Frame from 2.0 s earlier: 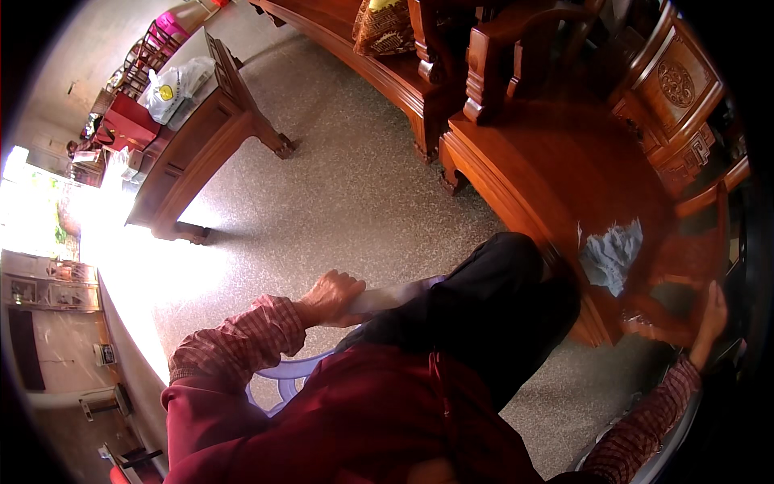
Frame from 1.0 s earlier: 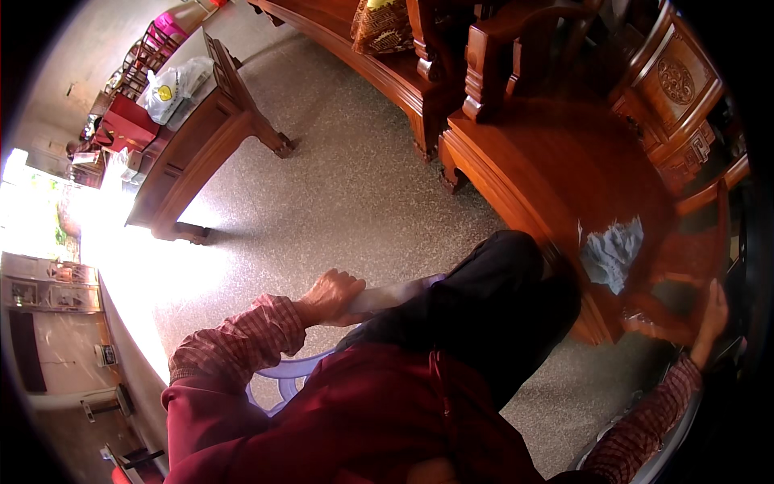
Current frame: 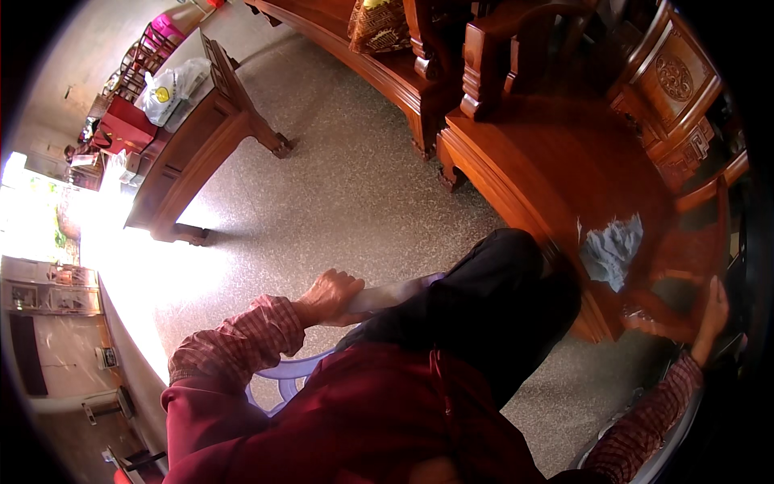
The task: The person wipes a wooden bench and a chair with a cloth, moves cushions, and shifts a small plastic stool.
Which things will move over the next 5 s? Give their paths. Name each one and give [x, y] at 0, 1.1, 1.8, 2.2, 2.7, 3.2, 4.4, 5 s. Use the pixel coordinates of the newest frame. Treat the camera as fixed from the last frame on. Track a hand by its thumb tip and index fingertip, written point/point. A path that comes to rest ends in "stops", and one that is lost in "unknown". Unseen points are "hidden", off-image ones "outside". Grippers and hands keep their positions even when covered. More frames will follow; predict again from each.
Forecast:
small purple plastic stool: [296, 368] [296, 368] [376, 294] [371, 291] [379, 292] [358, 294] [343, 304] [345, 309]
left hand: [363, 315]/[357, 291] [364, 316]/[355, 293] [362, 317]/[357, 287] [361, 316]/[356, 280] [371, 297]/[358, 289] [340, 276]/[327, 292] [323, 293]/[319, 304] [323, 299]/[320, 312]
right hand: [715, 280]/[717, 277] [715, 278]/[717, 279] [708, 270]/[716, 274] [709, 268]/[715, 271] [711, 271]/[717, 273] [694, 269]/[699, 257] [702, 264]/[704, 252] [703, 265]/[706, 254]

